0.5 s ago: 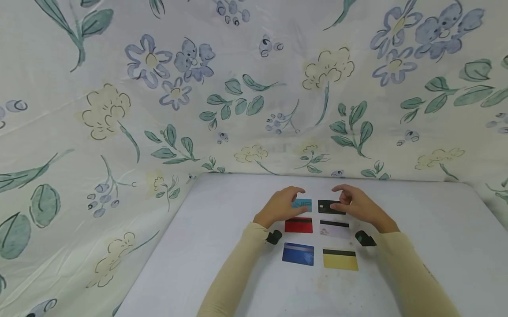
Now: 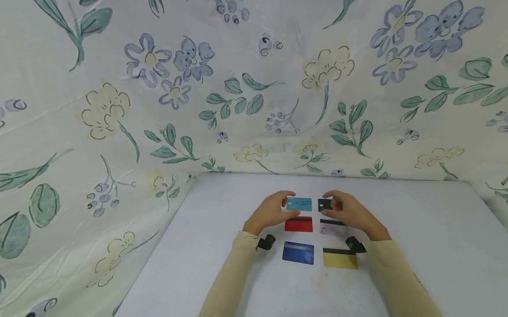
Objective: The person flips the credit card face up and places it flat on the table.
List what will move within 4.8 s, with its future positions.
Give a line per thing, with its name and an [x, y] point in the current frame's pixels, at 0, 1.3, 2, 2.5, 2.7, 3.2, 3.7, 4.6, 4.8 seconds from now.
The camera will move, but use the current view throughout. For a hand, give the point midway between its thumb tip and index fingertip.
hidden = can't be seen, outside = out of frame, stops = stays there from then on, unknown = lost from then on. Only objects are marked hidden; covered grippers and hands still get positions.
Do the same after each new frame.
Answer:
left hand: [284, 203] [276, 216] [276, 221] stops
right hand: [308, 205] [298, 221] [296, 223] stops

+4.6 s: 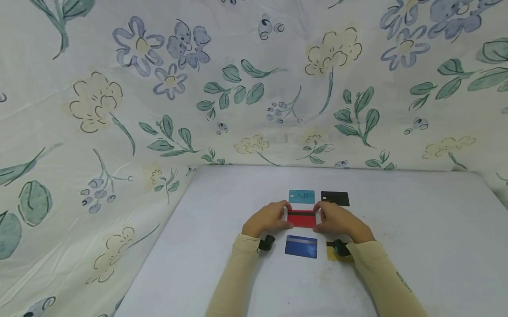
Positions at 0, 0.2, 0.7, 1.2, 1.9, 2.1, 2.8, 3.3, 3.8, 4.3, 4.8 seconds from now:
left hand: [279, 217] [279, 217] [283, 215] [287, 213] [292, 212] [293, 212] [296, 213] [295, 212] stops

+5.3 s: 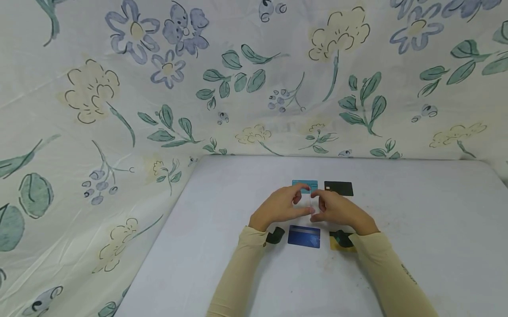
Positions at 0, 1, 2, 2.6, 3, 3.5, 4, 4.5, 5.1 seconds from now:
left hand: [297, 200] [293, 195] [283, 195] [280, 198] [280, 200] [281, 202] stops

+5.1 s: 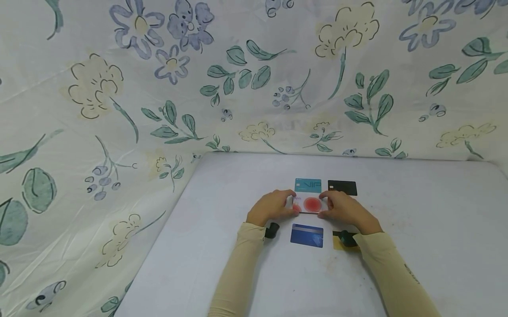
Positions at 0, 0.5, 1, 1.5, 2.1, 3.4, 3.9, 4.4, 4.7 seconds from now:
left hand: [284, 204] [284, 204] [284, 204] [283, 204] [284, 203] [311, 202] [315, 205] [318, 207] [319, 207]

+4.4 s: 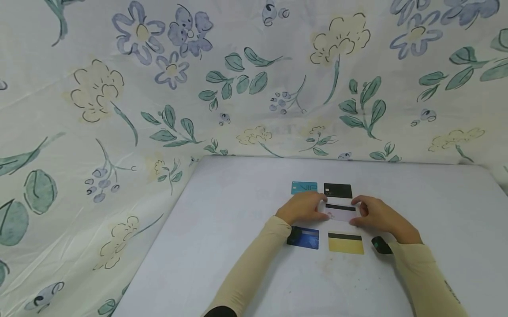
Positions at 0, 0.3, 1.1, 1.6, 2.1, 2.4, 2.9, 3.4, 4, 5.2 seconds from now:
left hand: [314, 209] [315, 209] [315, 209] [315, 210] [314, 210] [314, 210] [317, 207] [321, 206] [327, 206] [331, 205]

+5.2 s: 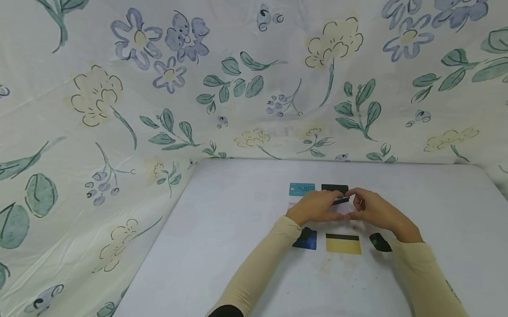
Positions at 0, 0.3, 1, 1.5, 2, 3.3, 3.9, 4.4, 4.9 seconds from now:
left hand: [328, 206] [328, 206] [328, 207] [329, 204] [331, 200] [330, 199] [325, 194] [321, 194] [317, 197]

